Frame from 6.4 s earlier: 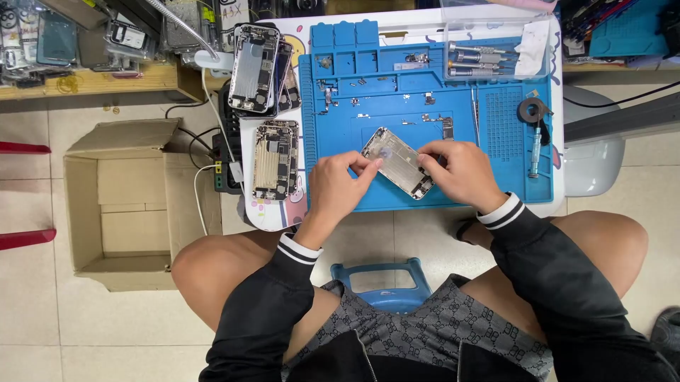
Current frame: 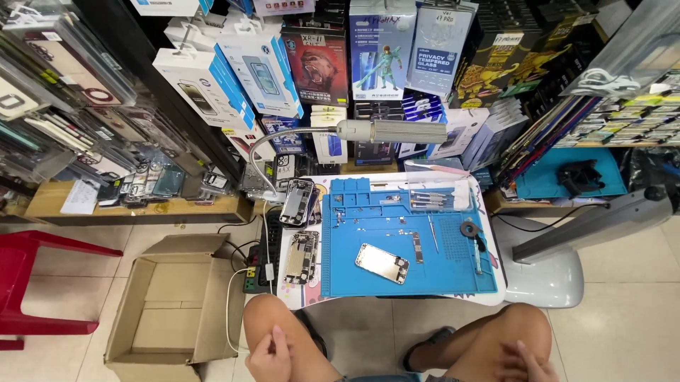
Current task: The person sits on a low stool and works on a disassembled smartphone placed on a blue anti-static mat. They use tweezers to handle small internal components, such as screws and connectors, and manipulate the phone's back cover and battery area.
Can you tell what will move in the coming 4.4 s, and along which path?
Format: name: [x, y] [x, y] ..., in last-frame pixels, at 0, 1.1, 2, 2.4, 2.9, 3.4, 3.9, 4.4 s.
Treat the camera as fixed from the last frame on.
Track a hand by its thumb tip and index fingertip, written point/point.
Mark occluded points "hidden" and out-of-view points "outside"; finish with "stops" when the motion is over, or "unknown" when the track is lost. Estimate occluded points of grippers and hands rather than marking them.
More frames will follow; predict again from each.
left hand: [274, 327]/[287, 345] [258, 245]/[265, 241] [256, 255]/[269, 257] [267, 257]/[274, 258] [276, 260]/[277, 260] [278, 262]/[276, 262] [276, 260]/[277, 260] outside/[377, 381]
right hand: [518, 338]/[502, 343] [549, 274]/[539, 277] [512, 281]/[511, 287] [507, 286]/[520, 293] [518, 286]/[530, 294] [520, 287]/[532, 296] [516, 282]/[517, 288] outside

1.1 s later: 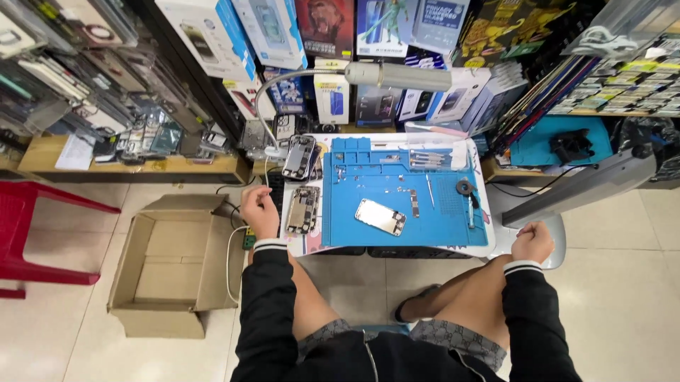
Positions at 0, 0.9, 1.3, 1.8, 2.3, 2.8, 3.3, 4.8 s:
left hand: [262, 194]/[270, 190] [258, 209]/[270, 212] [268, 212]/[274, 214] [276, 216]/[277, 217] [277, 219]/[276, 219] [276, 216]/[277, 217] [367, 322]/[375, 314] [351, 301]/[353, 301]
right hand: [534, 231]/[525, 234] [499, 240]/[498, 246] [495, 241]/[506, 249] [505, 242]/[515, 252] [507, 243]/[517, 253] [503, 239]/[503, 246] [469, 358]/[447, 337] [400, 318]/[396, 321]

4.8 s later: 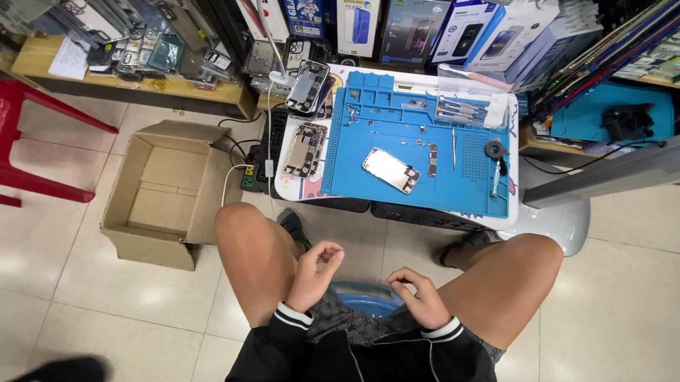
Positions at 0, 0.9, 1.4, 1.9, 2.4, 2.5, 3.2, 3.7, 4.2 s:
left hand: [341, 254]/[343, 254] [352, 131]/[352, 134] [369, 104]/[368, 105] [372, 107]/[369, 108] [397, 136]/[394, 137] [395, 142]/[392, 143] [387, 152]/[389, 142] [370, 172]/[379, 146] [375, 156]/[381, 143]
right hand: [393, 281]/[388, 283] [446, 174]/[439, 172] [456, 131]/[453, 131] [448, 133]/[448, 135] [418, 136]/[415, 124] [409, 144]/[404, 138] [397, 150]/[394, 150] stops

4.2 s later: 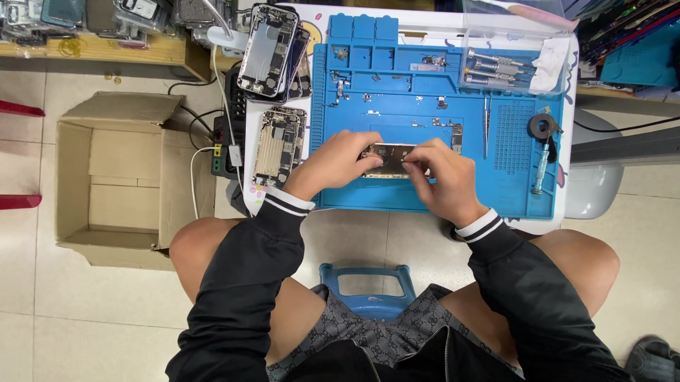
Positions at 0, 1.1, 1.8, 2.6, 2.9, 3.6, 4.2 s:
silver phone back housing: [395, 160] [411, 147] [410, 145] [414, 140] [413, 144] [412, 142] [423, 131]
left hand: [380, 164]/[386, 140] [383, 146]/[399, 122] [388, 144]/[389, 138] [388, 139]/[391, 135] [388, 141]/[390, 136] [390, 144]/[395, 136] [368, 97]/[371, 82]
right hand: [410, 159]/[409, 161] [401, 165]/[401, 165] [398, 165]/[397, 163] [402, 154]/[404, 161] [401, 156]/[404, 164] [404, 160]/[418, 130] [449, 126]/[443, 123]

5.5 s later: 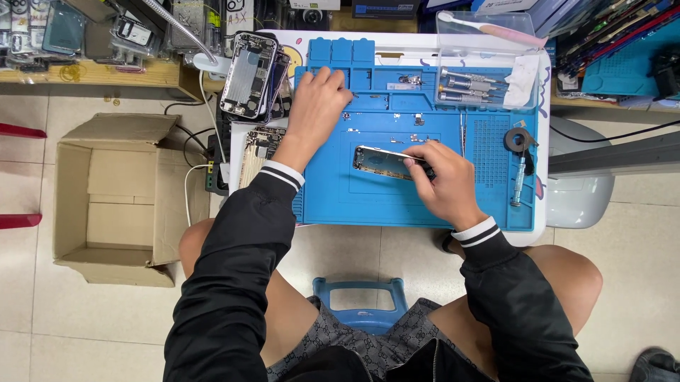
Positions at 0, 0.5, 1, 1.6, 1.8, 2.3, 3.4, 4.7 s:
silver phone back housing: [393, 163] [388, 166] [386, 168] [382, 169] [380, 168] [379, 169] [380, 171] [390, 168]
tiny metal phone part: hidden hidden hidden [347, 141] [344, 145] [342, 145] [350, 152] [373, 166]
left hand: [337, 99]/[344, 99] [334, 96]/[341, 98] [348, 111]/[347, 111] [341, 148]/[351, 141] [336, 149]/[344, 141] [334, 144]/[345, 141] [344, 152]/[352, 149] [371, 167]/[377, 164]
right hand: [408, 159]/[404, 155] [400, 160]/[397, 158] [399, 164]/[394, 162] [395, 165]/[388, 162] [394, 166]/[388, 163] [393, 165]/[388, 163] [392, 165]/[386, 164] [374, 168]/[376, 166]

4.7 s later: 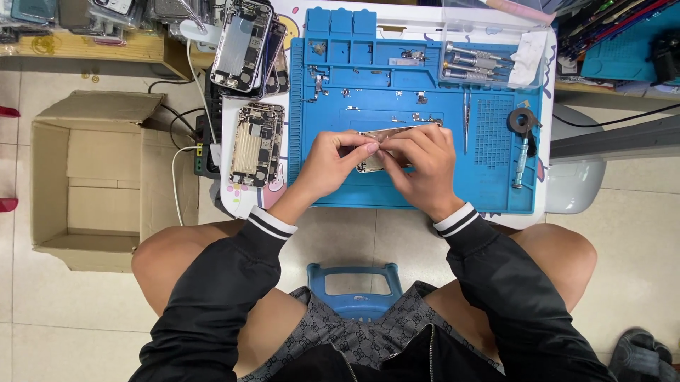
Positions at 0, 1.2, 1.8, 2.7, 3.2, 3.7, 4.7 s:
left hand: [376, 146]/[382, 143] [376, 145]/[384, 145] [377, 142]/[383, 144] [379, 143]/[384, 146] [369, 139]/[386, 129] [367, 142]/[386, 135] [367, 139]/[386, 129]
right hand: [379, 147]/[381, 145] [382, 146]/[381, 145] [383, 146]/[385, 144] [388, 144]/[384, 145] [387, 150]/[389, 154] [379, 161]/[379, 163] [375, 162]/[377, 162]

